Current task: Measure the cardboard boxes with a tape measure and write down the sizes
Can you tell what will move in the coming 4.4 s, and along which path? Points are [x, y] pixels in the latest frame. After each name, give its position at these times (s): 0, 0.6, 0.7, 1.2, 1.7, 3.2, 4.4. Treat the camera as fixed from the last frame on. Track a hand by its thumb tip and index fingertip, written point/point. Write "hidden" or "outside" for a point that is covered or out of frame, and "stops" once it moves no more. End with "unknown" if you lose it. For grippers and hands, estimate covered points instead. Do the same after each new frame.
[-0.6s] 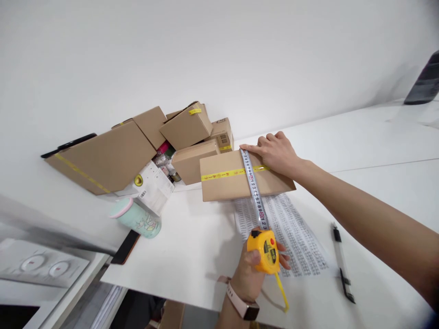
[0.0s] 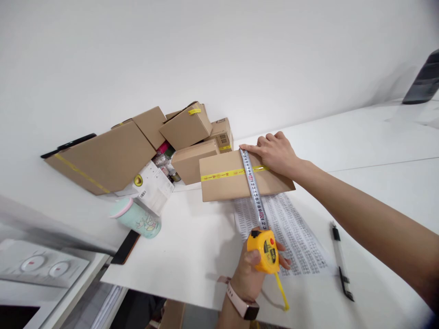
cardboard box with yellow tape stripe: [245, 175] [250, 195] [253, 201] [251, 182] stops
yellow tape measure: [263, 250] [277, 290] [281, 302] [297, 315] [240, 208] [247, 168] [247, 168]
black and clear pen: [341, 260] [341, 260] [341, 260] [341, 260] [341, 258] [378, 282] [393, 281]
left hand: [260, 252]/[267, 234] outside/[274, 266] outside/[276, 271] outside/[265, 269] [250, 212]/[232, 182] [309, 267]/[309, 241] [317, 276]/[313, 242]
right hand: [258, 148]/[241, 147] [267, 169]/[260, 159] [276, 169]/[270, 159] [307, 293]/[291, 279] [326, 242]/[328, 234] [366, 261]/[345, 250] [329, 266]/[339, 280]

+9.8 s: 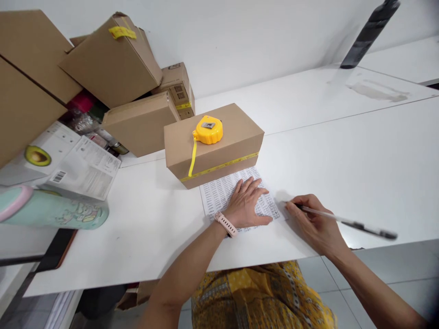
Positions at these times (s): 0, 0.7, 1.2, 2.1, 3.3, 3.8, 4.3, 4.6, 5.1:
yellow tape measure: [209, 130] [209, 130] [208, 129] [147, 135] [145, 150] [193, 212] [231, 182] [227, 167] [233, 159]
black and clear pen: [339, 219] [297, 207] stops
left hand: [271, 221]/[268, 195] [252, 179]/[257, 175] [224, 132]/[201, 122] [132, 124]/[151, 129] [133, 139]/[148, 144] [195, 237]/[196, 171] [231, 180]/[235, 172] [225, 159]/[231, 157] [231, 149]/[235, 152]
right hand: [290, 205]/[292, 208] [302, 190]/[287, 177] [301, 186]/[291, 175] [247, 85]/[247, 97] unknown

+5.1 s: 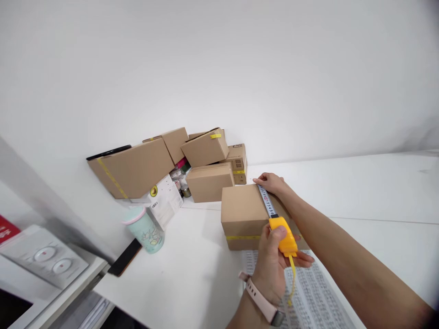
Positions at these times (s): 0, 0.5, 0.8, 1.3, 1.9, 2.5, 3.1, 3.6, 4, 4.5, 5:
cardboard box with yellow tape stripe: [261, 218] [261, 218] [261, 218] [261, 218] [261, 218] [271, 228] [272, 229] [271, 233] stops
yellow tape measure: [283, 235] [290, 251] [296, 257] [292, 257] [215, 246] [212, 206] [266, 261] [314, 298] [311, 298] [310, 303] outside
left hand: [281, 226]/[285, 228] [286, 239]/[293, 238] [303, 253]/[297, 243] [303, 262]/[283, 235] [226, 255]/[210, 233] [215, 208]/[209, 200] [272, 258]/[275, 260] [320, 296]/[312, 279] [311, 296]/[312, 284] [322, 318]/[306, 282] outside/[283, 271]
right hand: [254, 179]/[259, 184] [255, 180]/[261, 184] [257, 180]/[262, 184] [261, 171]/[260, 179] [316, 204]/[311, 202] [300, 201]/[306, 188] [268, 177]/[263, 178] [258, 188]/[270, 196] [259, 188]/[271, 196] [266, 175]/[269, 181] [311, 288]/[297, 281]

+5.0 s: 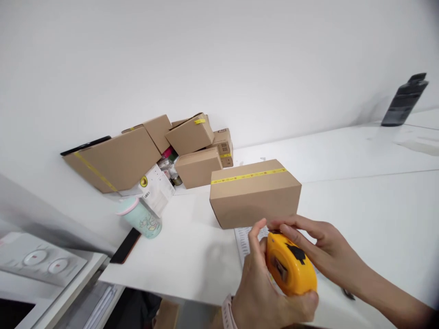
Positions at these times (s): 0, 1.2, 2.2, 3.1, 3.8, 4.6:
yellow tape measure: [291, 265] [191, 194] [219, 179] [230, 176] stops
black and clear pen: [348, 292] [348, 292] [348, 292] [380, 263] [362, 262] [358, 267]
left hand: [312, 297]/[265, 221] [186, 191]/[196, 187] [231, 189]/[215, 167] [315, 275]/[305, 231] stops
right hand: [284, 225]/[275, 226] [302, 165]/[287, 179] [313, 225]/[331, 233] [356, 257]/[341, 267] [323, 266]/[329, 275] [321, 273]/[327, 281]

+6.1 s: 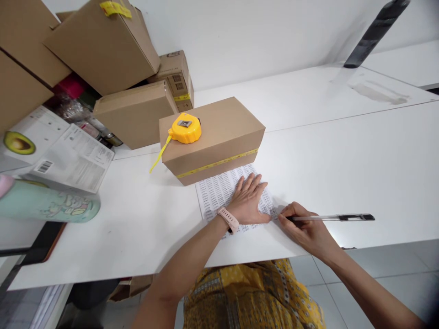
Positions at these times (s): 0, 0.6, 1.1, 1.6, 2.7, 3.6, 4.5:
black and clear pen: [326, 218] [325, 217] [326, 216] [325, 216] [326, 215] [328, 215] [340, 214]
right hand: [279, 216]/[283, 223] [279, 216]/[285, 224] [280, 215]/[285, 223] [280, 214]/[287, 223] [281, 213]/[287, 222] [281, 212]/[289, 221] [287, 209]/[292, 215]

